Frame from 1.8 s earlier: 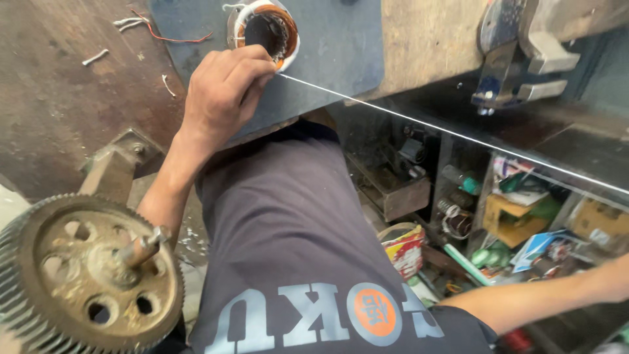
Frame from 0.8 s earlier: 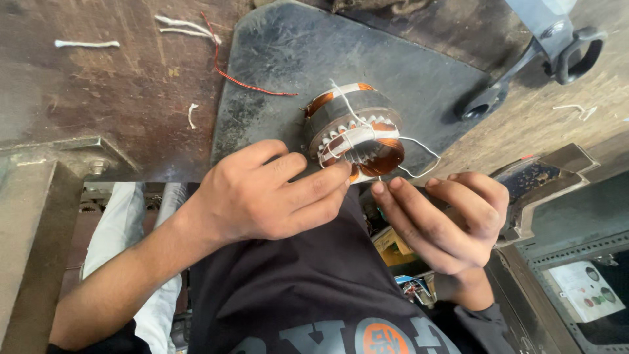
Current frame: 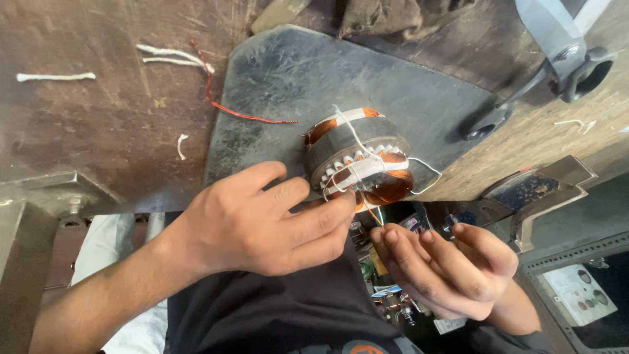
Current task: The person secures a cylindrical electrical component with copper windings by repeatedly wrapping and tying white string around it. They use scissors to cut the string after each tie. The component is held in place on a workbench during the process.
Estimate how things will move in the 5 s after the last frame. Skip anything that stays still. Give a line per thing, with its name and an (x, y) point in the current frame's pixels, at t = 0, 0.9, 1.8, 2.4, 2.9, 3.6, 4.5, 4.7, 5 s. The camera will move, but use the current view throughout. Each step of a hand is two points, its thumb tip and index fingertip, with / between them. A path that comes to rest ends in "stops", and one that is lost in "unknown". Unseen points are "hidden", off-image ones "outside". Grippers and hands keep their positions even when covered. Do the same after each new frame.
cylindrical stator with copper windings: (359, 157) (361, 149) (362, 167) (361, 163) (362, 151) (363, 154) (369, 130) (365, 127) (369, 132)
long white lacing string: (430, 173) (444, 192) (432, 200) (334, 165) (338, 239) (357, 186) (376, 162) stops
left hand: (335, 217)/(332, 219) (322, 196)/(338, 189) (328, 184)/(336, 189) (310, 176)/(335, 177) (317, 163)/(334, 174) (319, 168)/(334, 175) (339, 178)/(347, 175) (339, 170)/(345, 178) (342, 179)/(363, 181)
right hand: (388, 229)/(377, 231) (327, 186)/(348, 186) (332, 175)/(343, 178) (373, 212)/(389, 206) (340, 303)/(333, 294) (362, 190)/(371, 185) (350, 170)/(373, 158) (348, 164)/(369, 155) (352, 160)/(375, 152)

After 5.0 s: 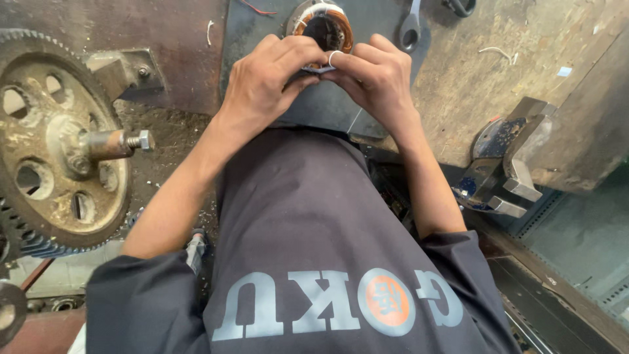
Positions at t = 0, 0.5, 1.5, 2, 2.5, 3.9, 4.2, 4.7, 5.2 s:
cylindrical stator with copper windings: (320, 31) (321, 30) (317, 43) (318, 44) (316, 47) (318, 50) (318, 47) (321, 43) (317, 42)
long white lacing string: (332, 59) (343, 47) (409, 190) (443, 206) (468, 122) (377, 31) (403, 66) (374, 98) (363, 104)
left hand: (313, 78)/(321, 58) (315, 72)/(315, 55) (310, 84)/(313, 67) (310, 82)/(330, 63) (307, 90)/(314, 77) (308, 93)/(312, 87) (307, 87)/(311, 78) (324, 79)/(322, 71) (320, 81)/(315, 70)
right hand: (321, 75)/(333, 57) (324, 76)/(330, 38) (507, 272)/(512, 267) (580, 324)/(578, 327) (594, 135)/(584, 141) (370, 84)/(359, 58) (345, 107)/(355, 86) (321, 129)/(325, 116) (330, 164)/(337, 174)

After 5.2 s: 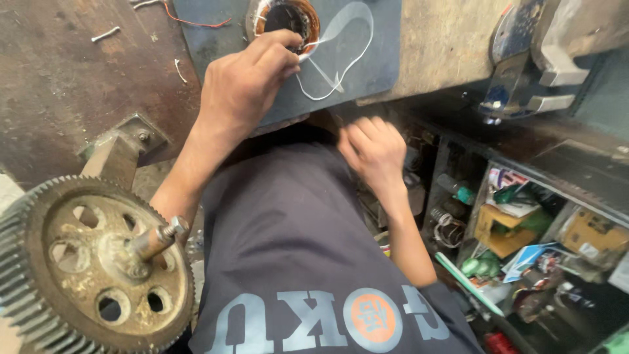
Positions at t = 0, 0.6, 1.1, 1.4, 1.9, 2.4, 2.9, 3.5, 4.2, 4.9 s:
long white lacing string: (354, 59) (334, 83) (328, 78) (329, 79) (327, 77) (315, 62) (331, 61) (330, 53) (320, 61) (313, 62)
left hand: (302, 63)/(293, 55) (293, 63)/(286, 61) (287, 61)/(298, 47) (286, 69)/(303, 44) (291, 74)/(302, 54) (289, 72)/(294, 58) (301, 52)/(296, 33) (297, 54)/(299, 40) (290, 72)/(290, 53) (299, 56)/(301, 47)
right hand: (345, 134)/(355, 141) (326, 66)/(315, 47) (325, 34)/(315, 37) (326, 38)/(324, 29) (327, 59)/(322, 36) (322, 66)/(329, 41) (376, 96)/(348, 95) (300, 51)/(287, 40) (293, 60)/(279, 46) (314, 65)/(316, 61)

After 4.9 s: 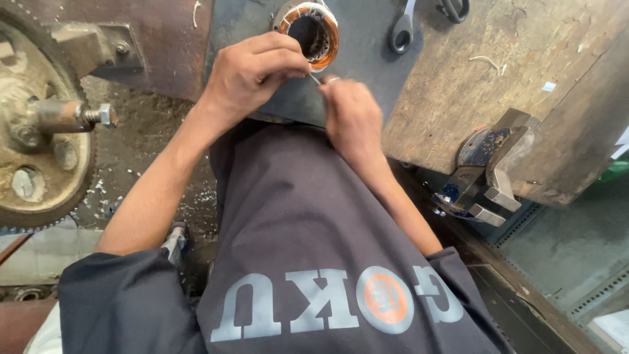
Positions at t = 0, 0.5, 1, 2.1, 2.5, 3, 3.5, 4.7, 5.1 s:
cylindrical stator with copper windings: (306, 33) (305, 33) (309, 30) (295, 41) (302, 52) (310, 54) (309, 50) stops
long white lacing string: (317, 80) (320, 74) (329, 73) (420, 195) (357, 53) (360, 109) (368, 118) (348, 95) (354, 104)
left hand: (308, 65)/(314, 57) (310, 60)/(313, 55) (323, 58)/(323, 43) (282, 76)/(292, 69) (291, 90)/(294, 83) (295, 89)/(288, 94) (297, 82)/(289, 87) stops
right hand: (317, 83)/(321, 81) (316, 66)/(339, 88) (338, 68)/(341, 81) (570, 290)/(568, 294) (344, 91)/(350, 75) (339, 110)/(342, 93) (351, 113)/(355, 100) (335, 95)/(332, 69) (347, 108)/(353, 78)

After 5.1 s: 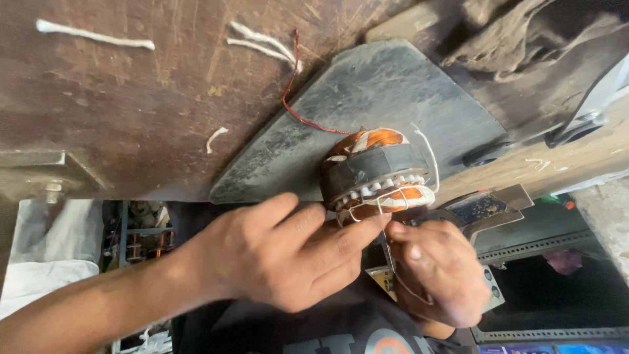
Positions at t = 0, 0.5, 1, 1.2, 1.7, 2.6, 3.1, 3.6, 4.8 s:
cylindrical stator with copper windings: (376, 177) (376, 177) (377, 176) (377, 177) (377, 177) (371, 161) (372, 150) (375, 170) (369, 213)
long white lacing string: (405, 280) (451, 298) (426, 286) (423, 284) (424, 287) (360, 233) (412, 177) (331, 216) (358, 235)
left hand: (350, 246)/(334, 234) (348, 255)/(344, 236) (348, 253)/(341, 235) (351, 252)/(341, 235) (351, 250)/(338, 234) (328, 205)/(337, 205) (333, 179)/(355, 178) (341, 191)/(345, 198) (350, 194)/(354, 208)
right hand: (390, 255)/(416, 245) (432, 265)/(458, 252) (402, 233)/(414, 228) (396, 227)/(410, 223) (395, 231)/(408, 227) (408, 239)/(414, 220) (344, 171)/(352, 174) (372, 226)/(388, 236) (360, 216)/(363, 247)

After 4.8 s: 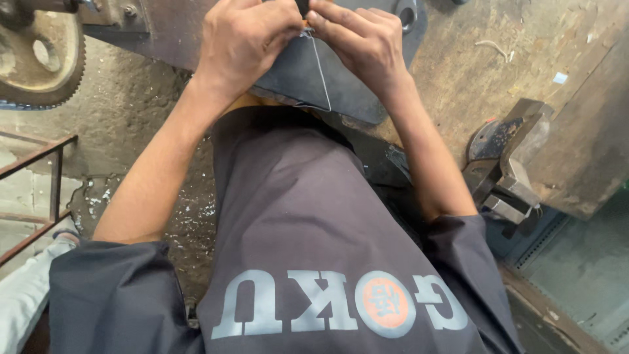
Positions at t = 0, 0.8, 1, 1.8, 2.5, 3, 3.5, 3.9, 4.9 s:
cylindrical stator with copper windings: (301, 12) outside outside outside outside (306, 8) (302, 20) (312, 23) (311, 20)
long white lacing string: (321, 74) (317, 43) (322, 34) (325, 81) (333, 27) (376, 172) (383, 131) (391, 82) (345, 120)
left hand: (297, 28)/(296, 24) (285, 35)/(295, 28) (284, 31)/(297, 24) (270, 36)/(283, 19) (273, 39)/(279, 22) (289, 44)/(296, 29) (284, 54)/(290, 45) (290, 56)/(306, 47) (305, 60)/(308, 42)
right hand: (299, 22)/(291, 5) (329, 24)/(320, 36) (310, 33)/outside (299, 43)/(293, 26) (323, 54)/(320, 45) (465, 260)/(469, 256) unknown

